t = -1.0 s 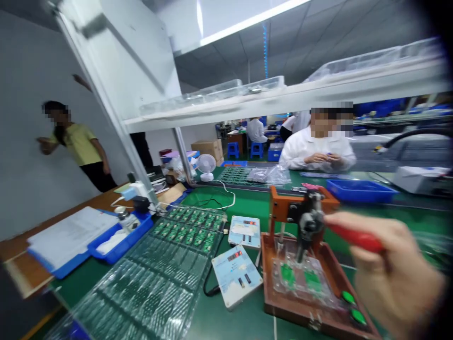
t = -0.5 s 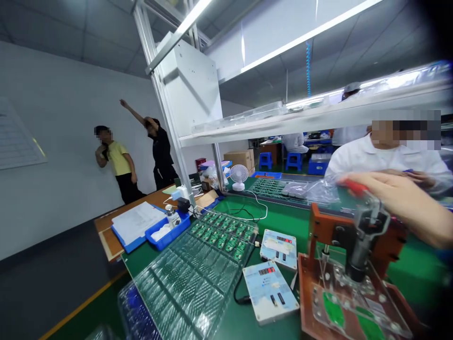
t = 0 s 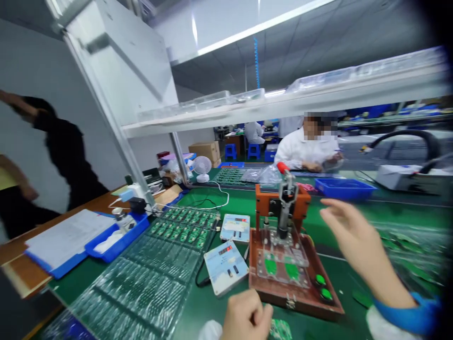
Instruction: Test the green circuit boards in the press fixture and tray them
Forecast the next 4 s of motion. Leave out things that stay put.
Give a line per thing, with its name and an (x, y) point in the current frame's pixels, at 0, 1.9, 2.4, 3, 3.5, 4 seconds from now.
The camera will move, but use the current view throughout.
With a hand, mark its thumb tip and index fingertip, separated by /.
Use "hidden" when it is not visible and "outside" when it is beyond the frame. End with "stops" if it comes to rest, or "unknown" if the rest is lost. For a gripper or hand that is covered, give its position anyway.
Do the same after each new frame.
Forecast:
green circuit board: hidden hidden hidden outside outside (316, 293)

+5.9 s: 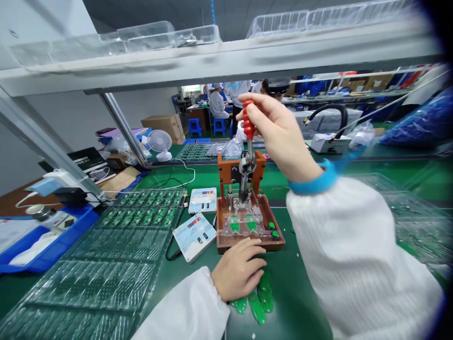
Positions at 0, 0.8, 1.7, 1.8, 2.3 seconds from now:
red-handled press lever: (248, 120) (250, 185) (253, 190) stops
left hand: (261, 271)/(267, 268) (264, 270)/(268, 268) (206, 239)/(206, 207) (206, 240)/(206, 207) (199, 243)/(200, 207)
right hand: (245, 112)/(235, 107) (257, 206)/(245, 197) (257, 205)/(251, 194) stops

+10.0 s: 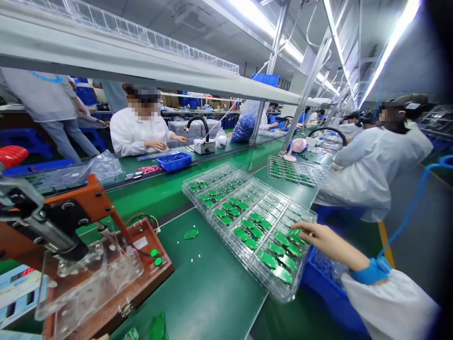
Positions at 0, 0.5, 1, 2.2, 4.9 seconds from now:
red-handled press lever: (12, 156) (12, 156) (12, 156) (12, 156) outside
green circuit board: (297, 235) (288, 227) hidden hidden hidden
green circuit board: hidden hidden hidden outside (48, 324)
right hand: (298, 234)/(292, 231) (283, 223)/(282, 220) (268, 236)/(265, 231) outside/(147, 339) outside

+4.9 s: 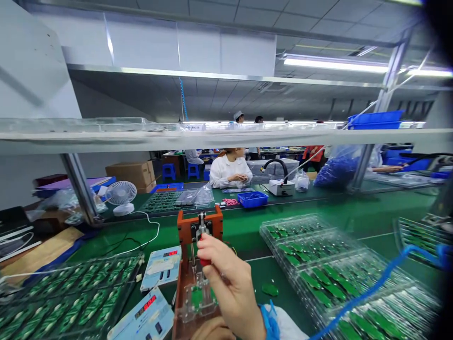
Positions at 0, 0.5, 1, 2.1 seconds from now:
right hand: (204, 264)/(193, 255) (205, 275)/(197, 257) (217, 272)/(197, 256) (212, 271)/(198, 258)

